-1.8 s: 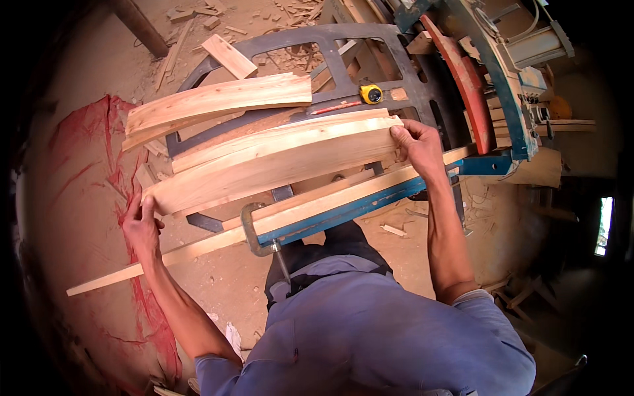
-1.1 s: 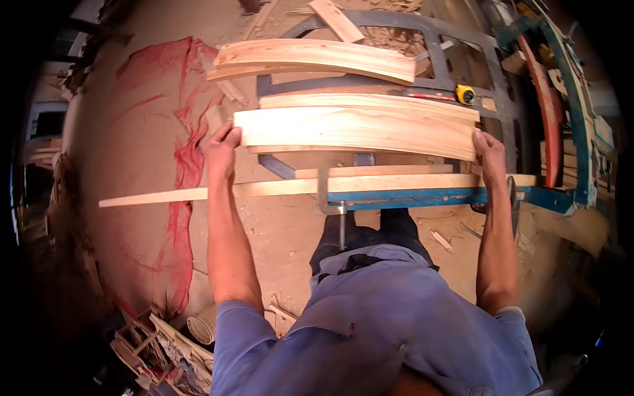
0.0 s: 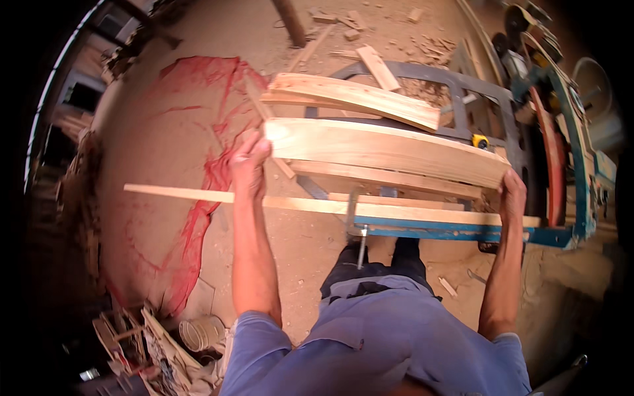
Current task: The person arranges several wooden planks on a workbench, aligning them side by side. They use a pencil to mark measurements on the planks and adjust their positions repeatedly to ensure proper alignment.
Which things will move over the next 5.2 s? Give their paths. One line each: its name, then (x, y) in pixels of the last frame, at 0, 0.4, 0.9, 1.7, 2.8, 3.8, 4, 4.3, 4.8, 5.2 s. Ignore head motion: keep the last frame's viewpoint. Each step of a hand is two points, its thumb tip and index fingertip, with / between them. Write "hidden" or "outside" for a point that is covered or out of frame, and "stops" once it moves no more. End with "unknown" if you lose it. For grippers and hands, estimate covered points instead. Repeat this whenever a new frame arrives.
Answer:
curved wooden plank: (391, 149) (396, 148) (396, 161) (401, 172) hidden hidden (395, 169) stops
curved wooden plank with knots: (401, 149) (401, 149) (401, 149) (401, 149) (413, 176) (393, 174) (396, 177) (396, 184) (406, 182) (392, 177)
left hand: (268, 141)/(260, 131) (285, 145)/(277, 133) (295, 161)/(295, 145) (296, 155)/(293, 155) (271, 167)/(257, 163) (275, 171)/(265, 167) (272, 169)/(271, 165) (275, 171)/(275, 160) (269, 175)/(261, 157) (276, 171)/(268, 155)
right hand: (508, 169)/(501, 177) (505, 172)/(497, 168) (490, 183)/(490, 172) (465, 200)/(476, 186) (498, 200)/(502, 196) (485, 197)/(492, 173) (484, 197)/(493, 178) (494, 202)/(496, 194) (495, 207)/(504, 193) (501, 206)/(508, 190)

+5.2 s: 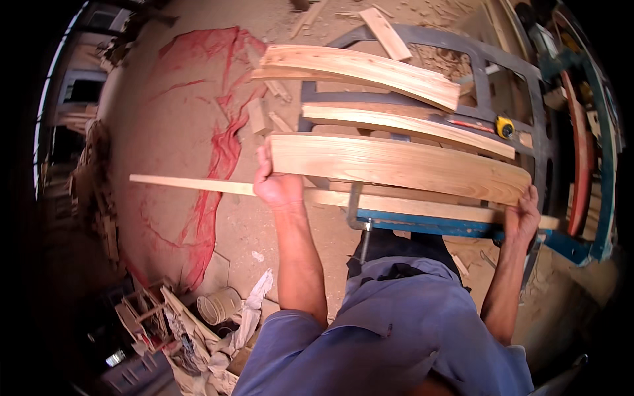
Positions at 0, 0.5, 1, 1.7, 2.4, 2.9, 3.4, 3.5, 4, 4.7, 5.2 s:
curved wooden plank with knots: (398, 166) (410, 155) (414, 151) (400, 149) (405, 144) stops
curved wooden plank: (408, 126) (408, 126) (408, 126) (408, 126) (409, 117) (403, 143) (405, 145) (403, 143) (398, 147) (360, 176) (351, 256)
left hand: (267, 163)/(260, 142) (273, 158)/(261, 134) (281, 142)/(267, 119) (284, 116)/(275, 112) (285, 106)/(271, 102) (277, 138)/(258, 127) (272, 140)/(256, 128) (273, 140)/(256, 128) (273, 143)/(250, 126) (208, 198)/(217, 167) (217, 329)/(207, 283)
right hand: (521, 201)/(530, 184) (517, 193)/(526, 165) (506, 184)/(517, 163) (503, 175)/(504, 165) (525, 165)/(527, 150) (505, 177)/(515, 153) (498, 179)/(511, 156) (499, 178)/(512, 155) (511, 174)/(516, 158) (498, 216)/(513, 210) (485, 271)/(500, 222)

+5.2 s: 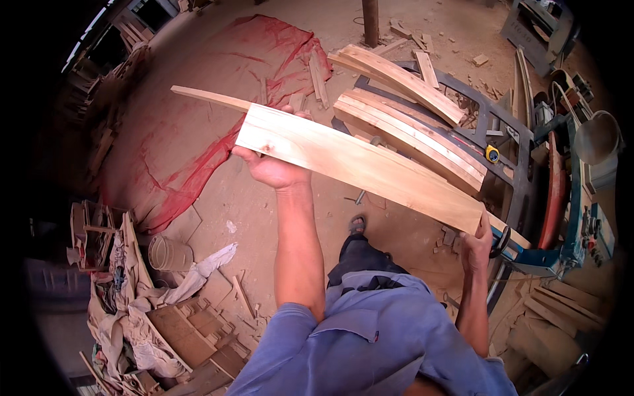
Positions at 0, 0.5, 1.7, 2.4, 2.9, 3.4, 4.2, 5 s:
curved wooden plank: (411, 137) (411, 137) (411, 137) (411, 137) (422, 144) (431, 139) (450, 147) (449, 151)
curved wooden plank: (406, 147) (406, 147) (406, 147) (406, 147) (414, 154) (424, 150) (442, 156) (442, 160)
curved wooden plank with knots: (415, 130) (415, 130) (415, 130) (415, 130) (419, 143) (425, 138) (440, 143) (438, 146)
curved wooden plank: (362, 166) (364, 157) (341, 113) (418, 127) (415, 140) (419, 134) (433, 137) (432, 139)
left hand: (230, 153)/(262, 106) (265, 149)/(316, 104) (271, 99)/(305, 74) (342, 74)/(342, 85) (332, 94)/(333, 98) (336, 95)/(329, 96) (418, 161)/(440, 134) (418, 162)/(440, 133)
right hand: (463, 233)/(477, 200) (454, 222)/(471, 187) (418, 194)/(448, 164) (490, 157)/(485, 171) (472, 176)/(481, 176) (490, 170)/(485, 167) (498, 191)/(487, 179) (491, 173)/(489, 175)

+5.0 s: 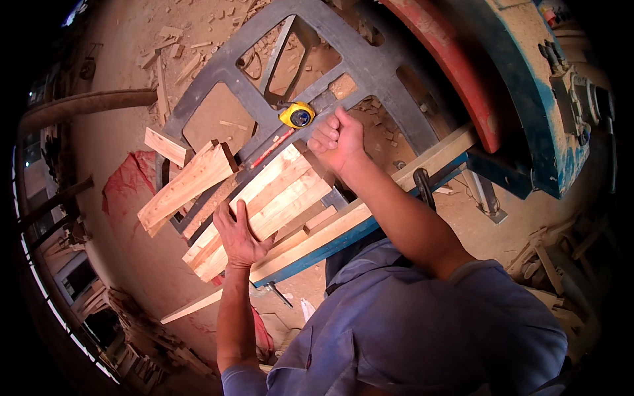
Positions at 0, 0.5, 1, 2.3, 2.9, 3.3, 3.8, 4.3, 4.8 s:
curved wooden plank: (267, 206) (268, 205) (266, 204) (256, 214) stops
curved wooden plank: (275, 217) (275, 217) (274, 215) (265, 224) stops
curved wooden plank with knots: (260, 196) (261, 195) (259, 195) (246, 205) stops
curved wooden plank: (251, 187) (252, 186) (252, 186) (238, 196) stops
left hand: (271, 233)/(241, 200) (272, 233)/(242, 200) (271, 233)/(243, 199) (198, 269)/(192, 263) (200, 267)/(184, 262) (200, 268)/(185, 267) (204, 274)/(193, 276) (207, 275)/(193, 276) (208, 274)/(193, 270)
right hand: (332, 107)/(331, 129) (336, 103)/(335, 122) (335, 103)/(335, 123) (321, 189)/(316, 159) (321, 191)/(316, 158) (321, 197)/(321, 154) (331, 208)/(338, 167) stops

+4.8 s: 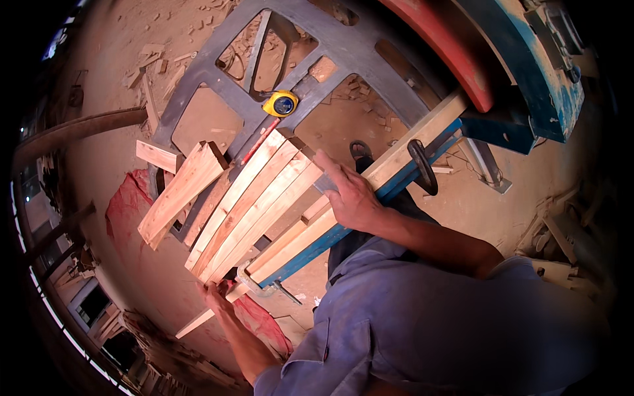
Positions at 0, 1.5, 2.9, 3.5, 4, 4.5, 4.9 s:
curved wooden plank: (251, 211) (238, 237) (258, 207) (261, 199) stops
curved wooden plank: (261, 220) (246, 246) (267, 217) (271, 210) stops
curved wooden plank with knots: (241, 203) (230, 229) (249, 198) (253, 190) stops
curved wooden plank: (231, 195) (222, 221) (241, 191) (245, 182) stops
short wooden block: (158, 156) (158, 156) (283, 117) (305, 134) stops
left hand: (213, 281)/(199, 279) (271, 230)/(236, 197) (268, 229)/(234, 199) (264, 233)/(232, 200) (270, 226)/(240, 188) stops
right hand: (332, 193)/(322, 150) (211, 185)/(179, 181) (299, 129)/(294, 91) (322, 150)/(314, 108) stops

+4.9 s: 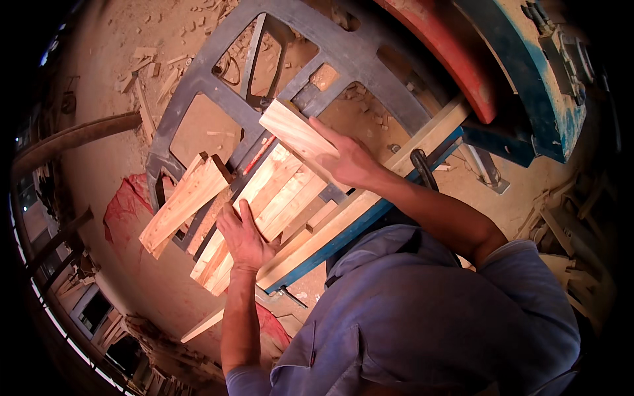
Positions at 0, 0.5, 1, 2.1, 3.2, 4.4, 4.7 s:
curved wooden plank: (265, 208) (265, 208) (262, 211) (228, 264) (235, 226) (235, 242) (230, 251)
curved wooden plank: (273, 219) (273, 218) (270, 222) (236, 271) (245, 234) (245, 250) (239, 259)
curved wooden plank with knots: (257, 199) (256, 199) (253, 201) (220, 258) (218, 243) (215, 257) (211, 267)
curved wooden plank: (249, 190) (247, 191) (245, 194) (212, 251) (209, 237) (207, 251) (203, 261)
short wooden block: (304, 144) (308, 147) (309, 147) (241, 248) (205, 304) (205, 278) (205, 276)
left hand: (275, 235)/(244, 199) (274, 234)/(245, 200) (274, 235)/(246, 198) (260, 252)/(235, 222) (197, 290)/(194, 274) (203, 264)/(197, 255) (204, 262)/(197, 253)
right hand: (324, 159)/(316, 119) (324, 162)/(317, 121) (327, 164)/(318, 122) (269, 245)/(258, 193) (262, 245)/(212, 235) (258, 262)/(211, 248) (248, 273)/(208, 255)

